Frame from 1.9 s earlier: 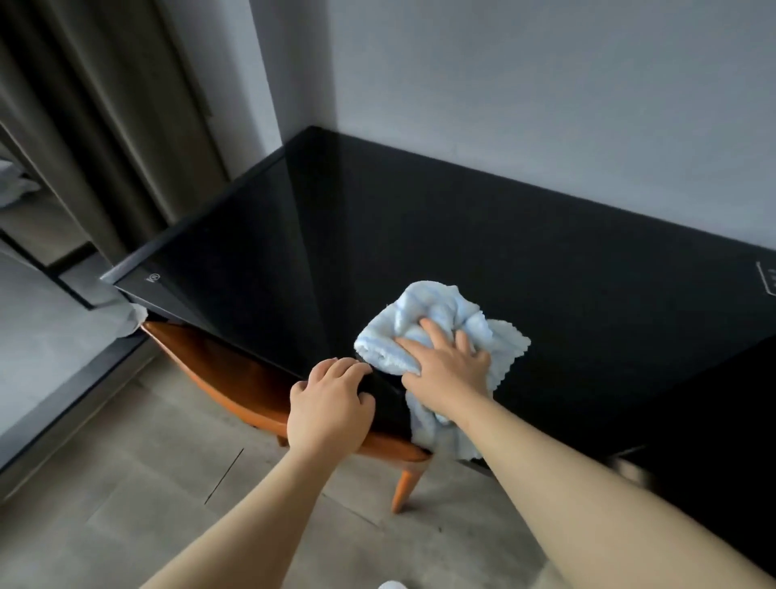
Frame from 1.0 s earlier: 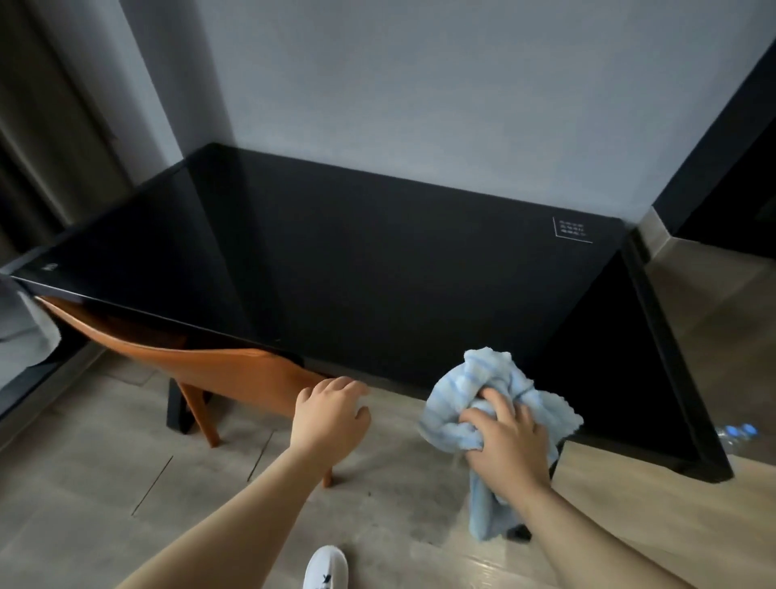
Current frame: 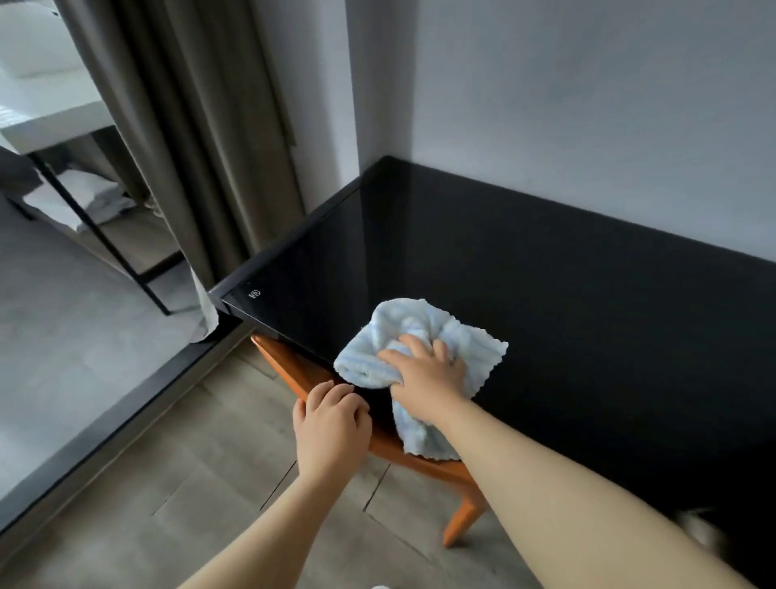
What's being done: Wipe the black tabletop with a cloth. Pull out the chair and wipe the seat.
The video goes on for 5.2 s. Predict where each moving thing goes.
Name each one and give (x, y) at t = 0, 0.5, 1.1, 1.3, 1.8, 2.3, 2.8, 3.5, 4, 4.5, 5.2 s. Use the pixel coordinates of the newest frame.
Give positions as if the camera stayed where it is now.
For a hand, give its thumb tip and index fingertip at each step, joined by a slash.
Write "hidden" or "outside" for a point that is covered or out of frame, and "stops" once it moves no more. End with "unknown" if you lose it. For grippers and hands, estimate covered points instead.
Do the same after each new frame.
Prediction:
light blue cloth: (418, 357) (546, 423) outside outside (598, 547) (501, 471) (498, 454) (461, 485) outside outside outside
orange chair: (373, 437) (373, 437) (373, 437) (373, 437) (373, 437) (349, 410) (347, 413) (334, 425) (308, 556) outside outside
left hand: (358, 408)/(370, 412) (413, 435)/(424, 403) outside/(717, 582) outside (418, 518)/(431, 494) (397, 431)/(350, 426) (387, 445)/(377, 440) (348, 490)/(337, 482) outside outside outside
right hand: (398, 375)/(379, 350) (526, 440)/(500, 429) outside outside (602, 541)/(605, 534) (501, 454)/(498, 461) (502, 434)/(505, 439) (461, 459)/(460, 459) outside outside outside

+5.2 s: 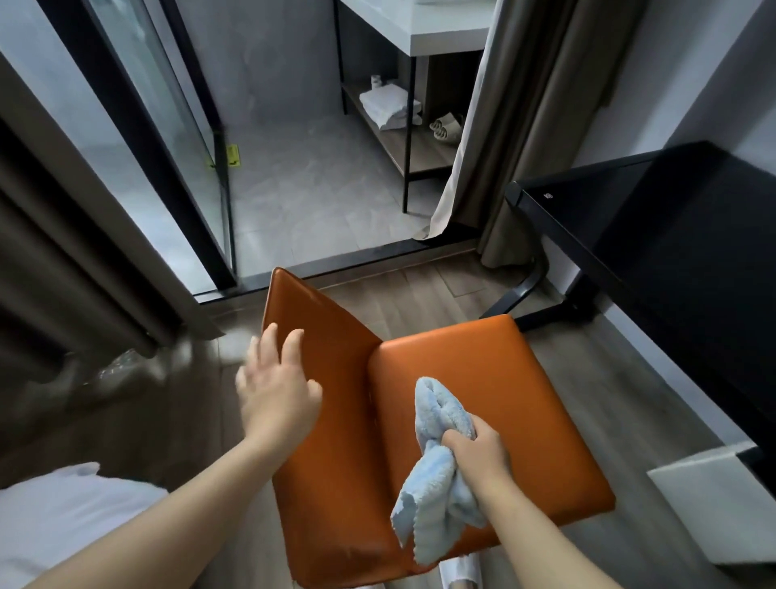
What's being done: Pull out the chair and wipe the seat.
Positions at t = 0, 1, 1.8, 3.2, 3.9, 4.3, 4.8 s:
light blue cloth: (436, 468) (512, 396) (515, 409) (484, 354) (481, 330) (435, 348) (432, 376)
left hand: (306, 375)/(293, 326) (432, 402)/(415, 386) (453, 379)/(430, 353) (419, 392)/(403, 357) (414, 387)/(394, 362) (412, 394)/(393, 368) (417, 386)/(394, 373)
right hand: (448, 440)/(442, 435) (491, 393)/(487, 362) (498, 410)/(493, 388) (468, 351)/(469, 333) (470, 320)/(478, 316) (421, 337)/(422, 326) (420, 390)/(405, 369)

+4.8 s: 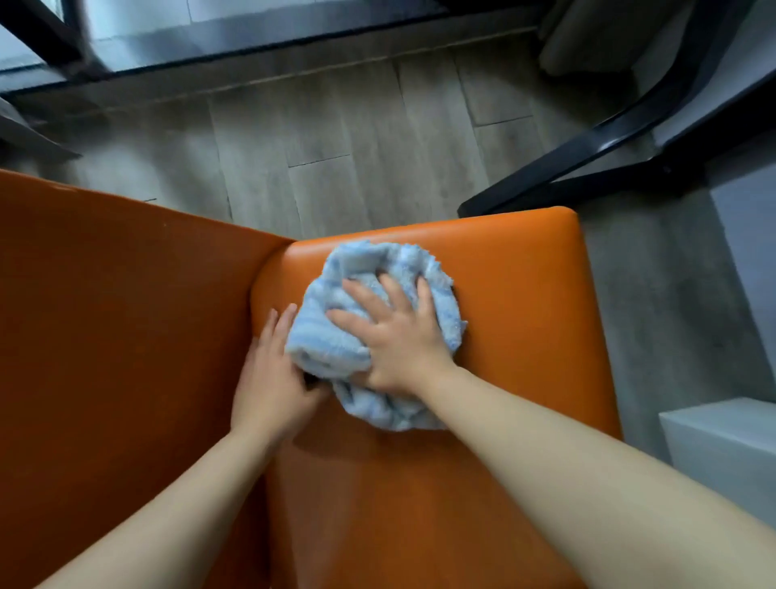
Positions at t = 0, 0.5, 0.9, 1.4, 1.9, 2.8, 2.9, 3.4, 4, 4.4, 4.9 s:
light blue cloth: (378, 334) (381, 311) (510, 300) (370, 374) (322, 403) (316, 430) (301, 346) (302, 397) (416, 369) (497, 330) (532, 270)
left hand: (335, 371)/(307, 313) (327, 369)/(301, 319) (345, 362)/(298, 303) (310, 416)/(279, 349) (214, 413)/(190, 363) (207, 443)/(212, 383) (203, 431)/(203, 378) (183, 442)/(180, 384) (267, 458)/(272, 404) (320, 414)/(312, 355) (383, 403)/(319, 329)
right hand: (347, 363)/(326, 312) (349, 326)/(349, 277) (473, 282)/(514, 251) (347, 395)/(324, 346) (313, 453)/(273, 409) (296, 465)/(256, 431) (254, 368)/(235, 330) (255, 409)/(236, 368) (380, 357)/(395, 307) (473, 308)/(496, 264) (514, 244)/(547, 209)

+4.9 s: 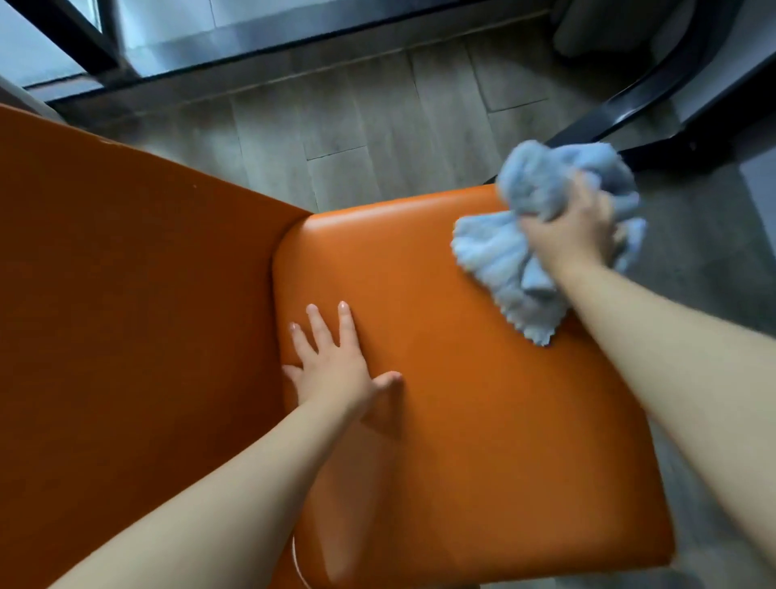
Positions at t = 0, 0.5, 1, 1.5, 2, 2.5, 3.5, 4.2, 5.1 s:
light blue cloth: (546, 233) (520, 273) (537, 304) (536, 318) (571, 335) (555, 329) (467, 380) (545, 279) (380, 300)
left hand: (399, 365)/(337, 295) (398, 373)/(339, 301) (390, 380)/(343, 308) (390, 381)/(345, 308) (381, 383)/(346, 308) (374, 400)/(349, 325) (378, 405)/(351, 327) (379, 407)/(351, 328) (282, 436)/(271, 386)
right hand: (527, 206)/(559, 172) (481, 263)/(498, 208) (496, 301)/(514, 245) (495, 312)/(515, 255) (545, 316)/(587, 284) (517, 313)/(552, 274) (426, 386)/(429, 330) (504, 272)/(539, 227) (340, 312)/(330, 268)

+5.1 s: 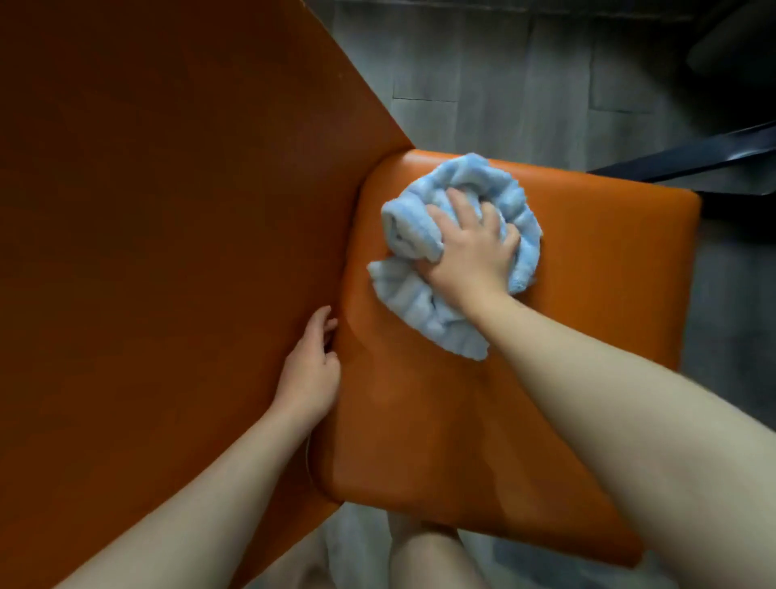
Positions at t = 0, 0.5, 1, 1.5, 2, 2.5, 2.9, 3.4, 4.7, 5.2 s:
light blue cloth: (456, 253) (419, 347) (439, 451) (604, 494) (610, 514) (757, 405) (724, 395) outside (650, 406) (642, 442)
left hand: (328, 346)/(328, 299) (322, 373)/(322, 349) (343, 459)/(352, 424) (466, 483)/(447, 419) (457, 466)/(434, 406) (449, 451)/(450, 397) (465, 444)/(462, 388) (494, 433)/(495, 375) (504, 414)/(489, 334) (491, 429)/(478, 369)
right hand: (414, 252)/(418, 207) (383, 373)/(377, 316) (392, 442)/(420, 389) (579, 483)/(628, 457) (596, 510)/(622, 466) (769, 405)/outside (723, 382)/outside outside (640, 389)/(670, 377) (628, 428)/(654, 414)

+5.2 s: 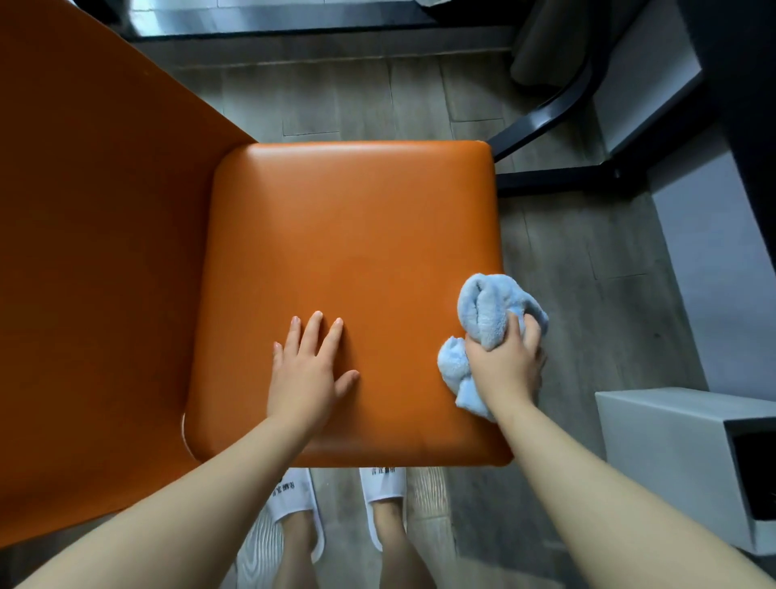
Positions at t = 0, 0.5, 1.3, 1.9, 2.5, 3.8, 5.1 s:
light blue cloth: (487, 342) (486, 404) (296, 444) (271, 416) (349, 441) (231, 411) hidden
left hand: (356, 361)/(336, 311) (333, 444)/(322, 386) (215, 523)/(228, 514) (169, 489)/(131, 458) (163, 485)/(118, 456) (113, 502)/(127, 472) unknown
right hand: (471, 332)/(493, 317) (462, 405)/(500, 380) (271, 469)/(266, 432) (293, 510)/(259, 488) (343, 531)/(320, 502) (208, 451)/(189, 453) unknown

